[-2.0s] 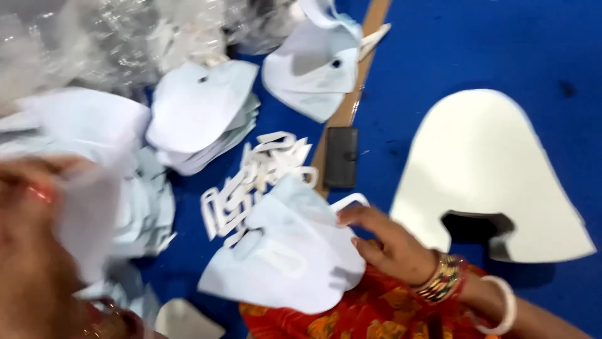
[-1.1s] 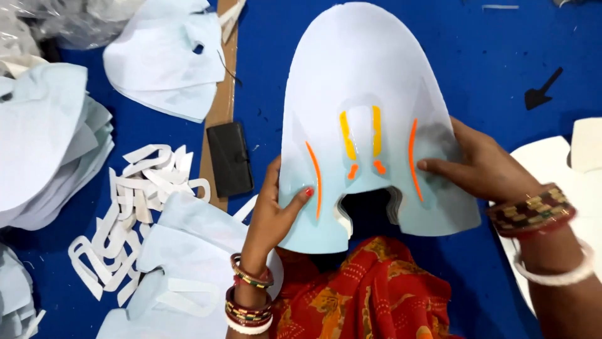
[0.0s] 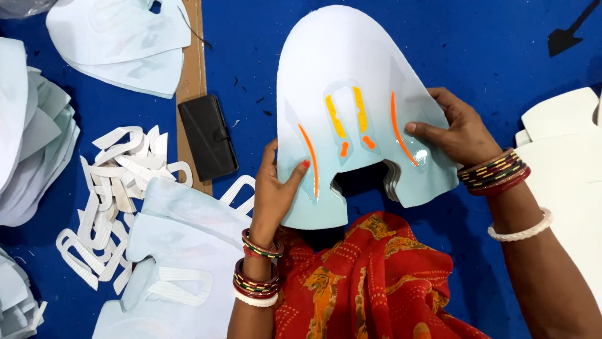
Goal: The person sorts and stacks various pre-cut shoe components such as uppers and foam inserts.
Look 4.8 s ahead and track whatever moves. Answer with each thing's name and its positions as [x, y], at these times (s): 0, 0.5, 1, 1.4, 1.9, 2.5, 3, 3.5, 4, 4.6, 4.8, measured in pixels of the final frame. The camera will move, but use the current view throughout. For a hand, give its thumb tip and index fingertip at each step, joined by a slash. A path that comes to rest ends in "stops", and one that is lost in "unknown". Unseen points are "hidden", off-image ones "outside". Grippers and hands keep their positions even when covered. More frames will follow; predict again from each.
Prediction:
white and mint shoe upper with orange stripes: [350, 113] [350, 114] [349, 112] [348, 113] [348, 112] [352, 117] [350, 116] [354, 112] [357, 116] [354, 127] [351, 118]
left hand: [308, 165]/[289, 139] [308, 165]/[288, 140] [306, 163]/[285, 139] [306, 164]/[274, 129] [306, 167]/[286, 138] [307, 199]/[302, 189] [311, 194]/[301, 186] [353, 164]/[330, 123] [370, 166]/[331, 127] [367, 166]/[321, 119] [329, 160]/[289, 130]
right hand: [407, 129]/[414, 101] [403, 128]/[412, 96] [418, 166]/[439, 103] [420, 167]/[414, 147] [411, 175]/[422, 157] [356, 161]/[356, 121] [356, 164]/[356, 122] [384, 145]/[392, 101] [315, 131]/[297, 101] [413, 46]/[427, 39] [547, 152]/[582, 130]

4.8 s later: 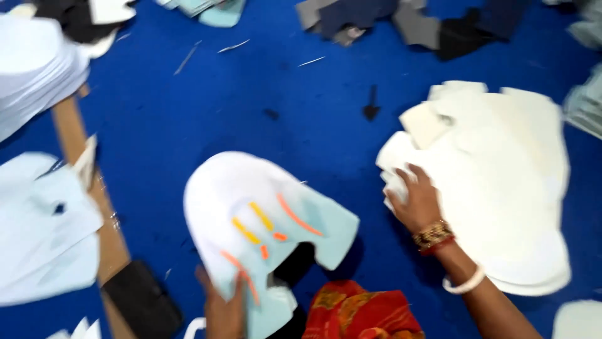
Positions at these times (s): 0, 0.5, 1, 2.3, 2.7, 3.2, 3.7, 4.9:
white and mint shoe upper with orange stripes: [256, 224] [257, 208] [257, 208] hidden hidden hidden hidden hidden
cream foam insert: [489, 212] [492, 200] [331, 197] [251, 223] [246, 225] stops
left hand: [251, 271]/[205, 262] [212, 279]/[199, 266] [185, 311]/[206, 291] [214, 333]/[183, 326] outside outside outside outside
right hand: [388, 192]/[396, 169] [516, 211]/[574, 201] [364, 159]/[365, 137] [225, 219]/[207, 192] [198, 328]/[180, 317] outside outside outside

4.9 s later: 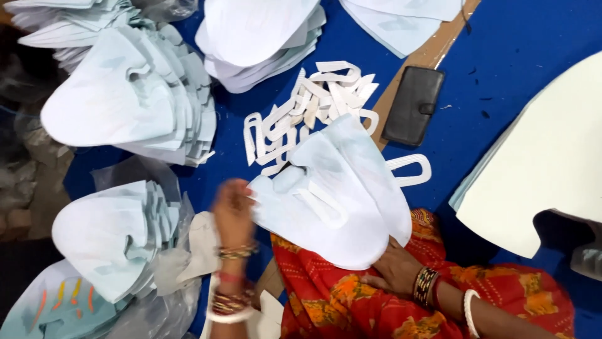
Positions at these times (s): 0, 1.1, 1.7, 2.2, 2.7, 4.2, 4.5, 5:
white and mint shoe upper with orange stripes: [322, 207] hidden hidden outside outside outside outside outside

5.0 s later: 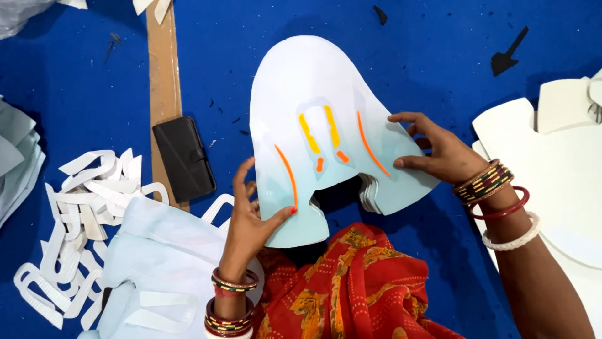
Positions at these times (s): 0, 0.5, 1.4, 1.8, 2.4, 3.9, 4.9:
white and mint shoe upper with orange stripes: [322, 132] [323, 130] [323, 130] [323, 130] [322, 130] [330, 131] [318, 144]
left hand: [295, 210]/[248, 155] [293, 213]/[283, 185] [289, 217]/[282, 188] [289, 215]/[280, 183] [291, 221]/[284, 184] [378, 131]/[377, 85] [338, 234]/[328, 198]
right hand: [393, 165]/[392, 117] [392, 164]/[387, 125] [394, 162]/[388, 130] [391, 160]/[385, 135] [391, 162]/[383, 132] [356, 162]/[365, 116] [349, 161]/[360, 117]

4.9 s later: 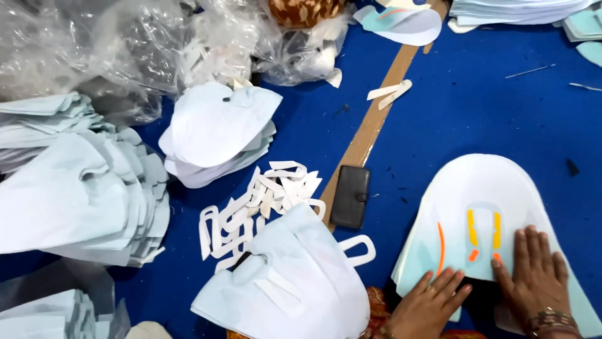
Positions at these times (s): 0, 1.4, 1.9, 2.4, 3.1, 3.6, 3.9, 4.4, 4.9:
white and mint shoe upper with orange stripes: [484, 226] [500, 234] [500, 234] [500, 234] hidden hidden hidden hidden hidden
cream foam insert: outside outside hidden hidden [483, 234] [486, 237] [493, 226] [466, 220] [466, 220]
left hand: [455, 324]/[461, 283] [445, 322]/[466, 291] [466, 248]/[448, 202] [468, 287]/[437, 204] [415, 222]/[415, 208] [419, 221]/[416, 207] [392, 252]/[384, 235] outside/[322, 338] [312, 328]/[311, 325]

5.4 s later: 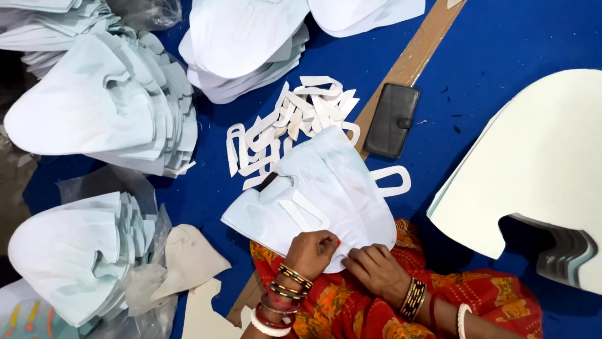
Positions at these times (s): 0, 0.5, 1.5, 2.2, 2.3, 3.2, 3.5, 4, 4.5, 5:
white and mint shoe upper with orange stripes: [306, 207] [306, 212] [182, 155] [192, 127] [328, 141] outside outside outside [526, 211] outside
left hand: [338, 243]/[336, 242] [326, 227]/[326, 225] [102, 127]/[102, 124] [169, 68]/[165, 51] [270, 102]/[273, 78] [469, 185]/[472, 165] [468, 180]/[471, 163] [493, 192]/[483, 151] [418, 213]/[413, 177] [457, 194]/[446, 157]
right hand: [358, 273]/[343, 254] [361, 271]/[347, 254] [369, 284]/[357, 270] unknown

